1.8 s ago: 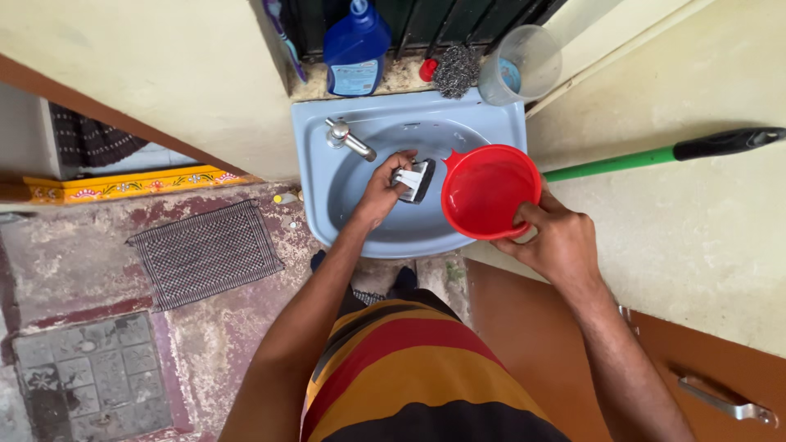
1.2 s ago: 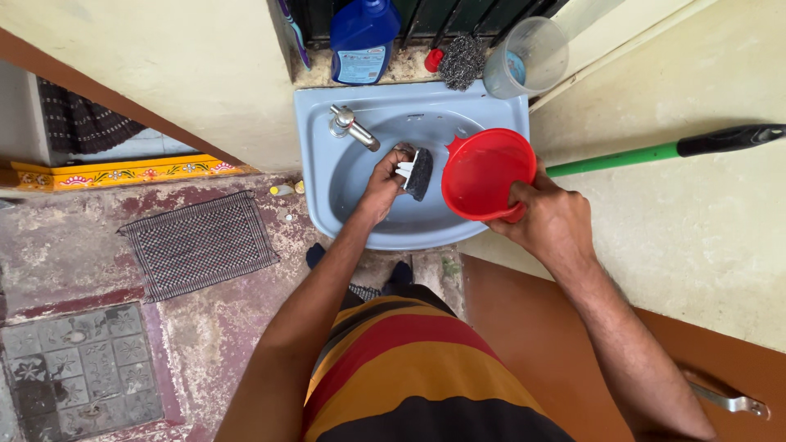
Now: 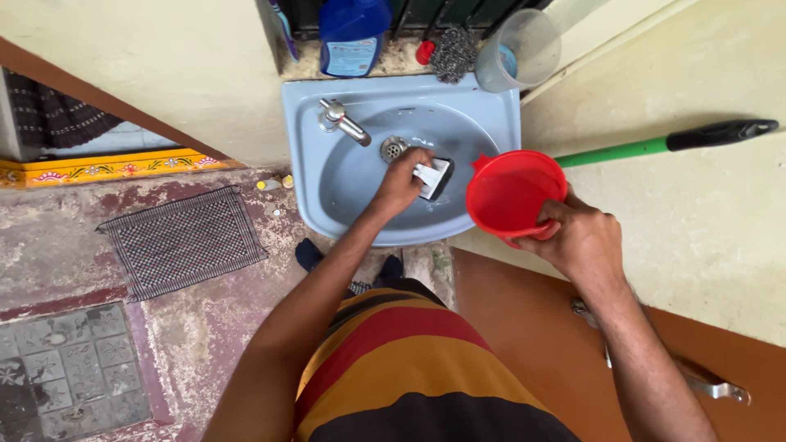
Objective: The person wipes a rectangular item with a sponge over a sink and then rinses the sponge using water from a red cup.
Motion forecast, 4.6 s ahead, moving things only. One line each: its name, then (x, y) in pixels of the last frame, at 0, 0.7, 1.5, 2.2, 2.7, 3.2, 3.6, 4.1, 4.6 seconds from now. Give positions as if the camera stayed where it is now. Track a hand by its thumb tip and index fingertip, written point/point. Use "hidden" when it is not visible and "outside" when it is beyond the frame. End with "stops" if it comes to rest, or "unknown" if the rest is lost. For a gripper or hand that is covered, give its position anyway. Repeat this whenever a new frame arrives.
red plastic mug: (516, 194) (515, 211) (415, 212) (537, 187) (518, 178) (453, 144) (488, 173) (540, 247) (545, 221)
dark scrub sponge with white handle: (434, 177) (439, 149) (431, 131) (430, 189) (415, 202) (399, 202) (400, 197) (446, 196) (421, 213)
left hand: (420, 177)/(427, 165) (424, 160)/(432, 137) (411, 142)/(423, 120) (416, 201)/(426, 184) (407, 220)/(412, 201) (394, 219)/(398, 201) (397, 214)/(400, 198) (442, 208)/(448, 189) (395, 223)/(401, 203)
right hand: (517, 241)/(542, 217) (521, 253)/(539, 235) (431, 254)/(446, 227) (522, 192)/(564, 180) (504, 186)/(546, 181) (439, 161)/(485, 148) (483, 201)/(522, 187) (528, 263)/(565, 251) (540, 249)/(572, 235)

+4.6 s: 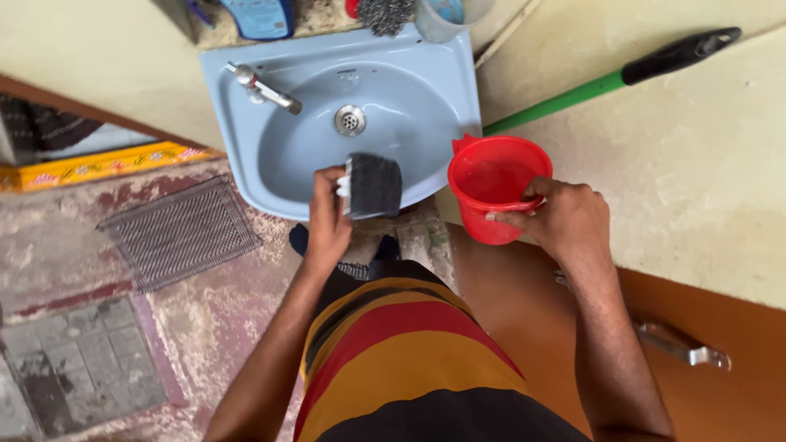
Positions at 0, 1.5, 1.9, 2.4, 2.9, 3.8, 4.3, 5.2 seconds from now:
red plastic mug: (499, 185) (511, 197) (502, 182) (471, 168) (471, 143) (462, 148) (440, 152) (352, 163)
dark scrub sponge with white handle: (371, 185) (383, 205) (402, 228) (396, 198) (399, 184) (403, 180) (397, 177) (346, 182)
left hand: (344, 198)/(346, 176) (402, 246)/(352, 190) (402, 250)/(379, 211) (384, 210)/(364, 184) (385, 194)/(365, 169) (389, 189)/(370, 164) (384, 187)/(368, 160) (338, 197)/(326, 170)
right hand: (493, 217)/(529, 199) (511, 227)/(546, 203) (505, 216)/(539, 186) (482, 206)/(508, 176) (485, 181)/(503, 154) (478, 190)/(496, 172) (459, 195)/(475, 174) (387, 198)/(389, 177)

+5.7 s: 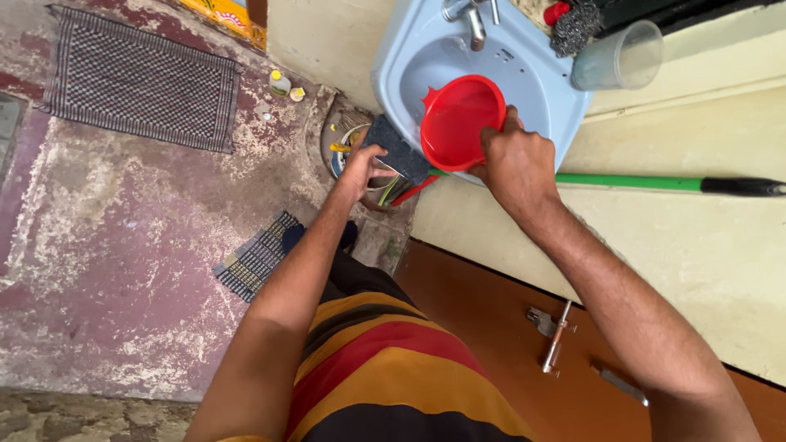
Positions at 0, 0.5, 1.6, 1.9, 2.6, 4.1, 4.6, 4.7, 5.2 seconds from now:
red plastic mug: (463, 123) (444, 101) (559, 156) (550, 143) (542, 118) (526, 132) (531, 135) (533, 134) (524, 137)
dark scrub sponge with white handle: (397, 150) (371, 141) (474, 99) (451, 111) (448, 124) (409, 64) (436, 115) (444, 101) (373, 50)
left hand: (383, 152)/(382, 127) (351, 127)/(356, 123) (457, 117)/(489, 78) (456, 117)/(451, 81) (449, 133)/(443, 105) (389, 35)/(379, 20) (432, 127)/(445, 101) (442, 113)/(446, 83) (363, 7)/(354, 3)
right hand: (471, 171)/(494, 147) (449, 151)/(474, 126) (540, 200)/(572, 184) (533, 190)/(562, 166) (529, 165)/(553, 137) (502, 165)/(536, 167) (509, 166)/(542, 167) (505, 171)/(539, 170) (500, 172)/(534, 173)

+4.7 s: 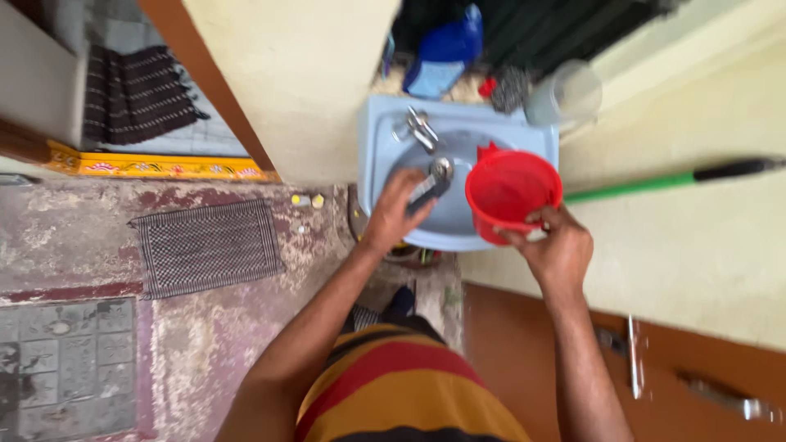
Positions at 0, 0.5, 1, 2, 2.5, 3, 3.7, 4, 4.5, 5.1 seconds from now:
red plastic mug: (512, 194) (505, 200) (497, 198) (494, 194) (490, 199) (493, 198) (533, 196) (536, 195) (529, 190) (546, 184)
dark scrub sponge with white handle: (429, 192) (359, 174) (329, 163) (355, 146) (346, 206) (408, 231) (425, 197) (445, 197) (443, 202) (449, 194)
left hand: (431, 200)/(424, 179) (340, 151)/(333, 146) (306, 137)/(319, 133) (358, 107)/(356, 113) (330, 178)/(332, 175) (424, 225)/(410, 211) (456, 206)/(457, 205) (464, 213)/(468, 210) (451, 210)/(464, 201) (454, 208)/(449, 188)
right hand: (502, 232)/(530, 222) (497, 235)/(526, 227) (494, 232)/(519, 221) (488, 226)/(515, 217) (492, 230)/(513, 216) (504, 234)/(521, 221) (538, 236)/(548, 215) (533, 233)/(544, 213) (525, 225)/(534, 204) (537, 217)/(547, 201)

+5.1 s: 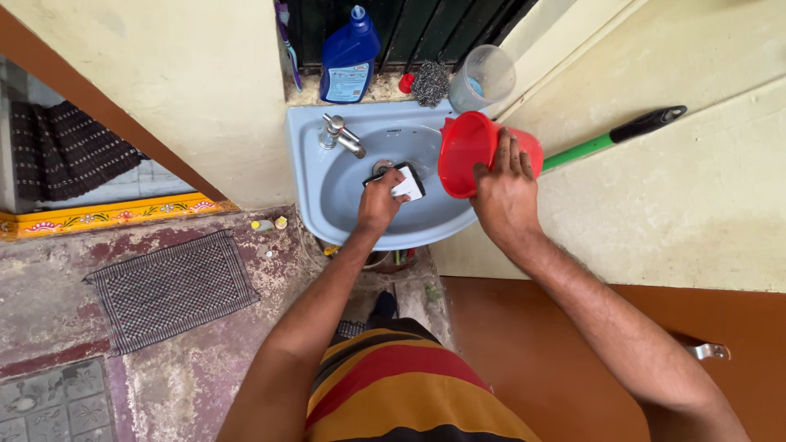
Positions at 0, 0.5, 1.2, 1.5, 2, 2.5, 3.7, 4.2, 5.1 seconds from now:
red plastic mug: (483, 155) (486, 138) (496, 147) (560, 101) outside outside outside outside outside
left hand: (409, 197)/(400, 178) (408, 190)/(395, 177) (400, 199)/(386, 185) (395, 207)/(386, 193) stops
right hand: (481, 189)/(486, 172) (481, 179)/(488, 177) (492, 192)/(508, 185) (536, 157)/(573, 151) (573, 48)/(600, 47) (554, 46)/(582, 48) (542, 35)/(569, 47) (541, 39)/(572, 51) (542, 51)/outside

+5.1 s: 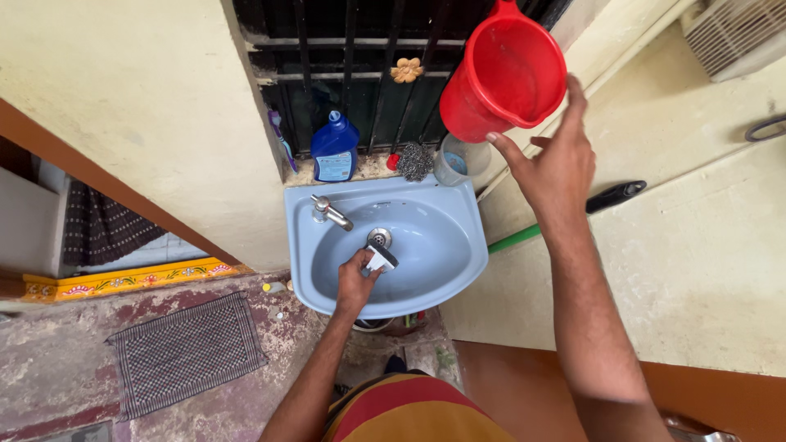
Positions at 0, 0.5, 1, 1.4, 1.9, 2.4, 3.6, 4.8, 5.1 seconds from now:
dark scrub sponge with white handle: (381, 258) (377, 255) (374, 262) (369, 254) (372, 240) (369, 254) (334, 245) (366, 252) (380, 253)
left hand: (382, 268)/(377, 258) (373, 266)/(370, 256) (363, 272)/(357, 263) (350, 267)/(341, 253) (327, 239)/(312, 230) (331, 223)/(337, 212) (329, 255)/(322, 241) (340, 237)/(347, 234) (331, 212)/(331, 211)
right hand: (484, 139)/(574, 74) (423, 250)/(436, 228) (394, 246)/(393, 243) (387, 252)/(390, 240) (387, 241)/(393, 228) (371, 265)/(367, 259) (334, 258)/(329, 256) (369, 234)/(374, 228) (387, 236)/(393, 226)

